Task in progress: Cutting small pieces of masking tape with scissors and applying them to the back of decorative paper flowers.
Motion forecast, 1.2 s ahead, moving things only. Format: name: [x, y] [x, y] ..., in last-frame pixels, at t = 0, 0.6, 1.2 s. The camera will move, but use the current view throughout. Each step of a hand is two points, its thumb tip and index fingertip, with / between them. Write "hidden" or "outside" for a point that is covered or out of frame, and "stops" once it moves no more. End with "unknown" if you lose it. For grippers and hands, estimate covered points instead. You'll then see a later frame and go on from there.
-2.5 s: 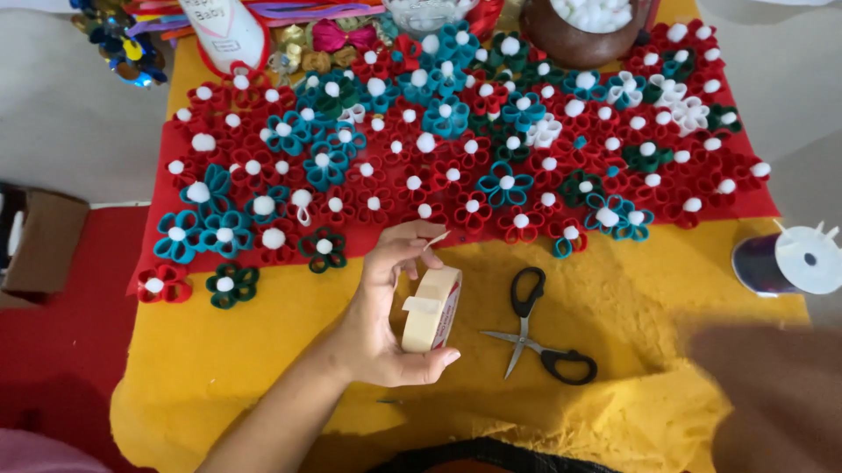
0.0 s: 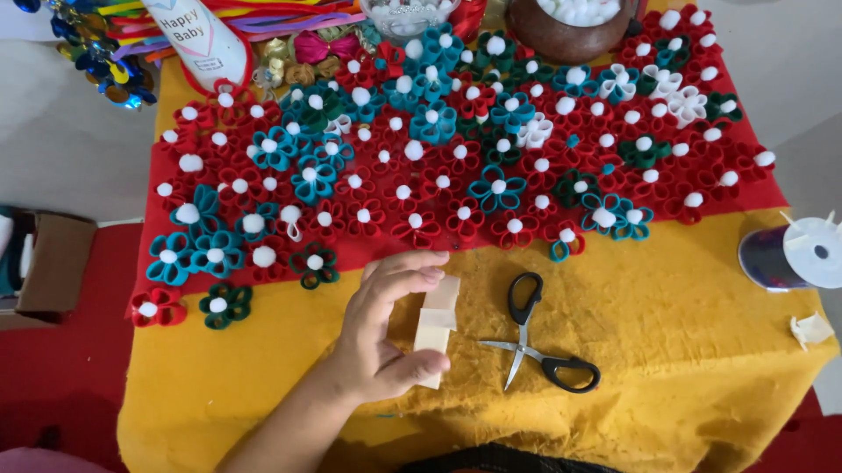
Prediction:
black-handled scissors: [529, 346] [529, 346] [622, 331]
left hand: [444, 370]/[435, 282] [427, 327]/[431, 310] [428, 324]/[433, 315]
right hand: [785, 467]/[804, 462] [563, 376]/[523, 293] [642, 359]/[646, 302]

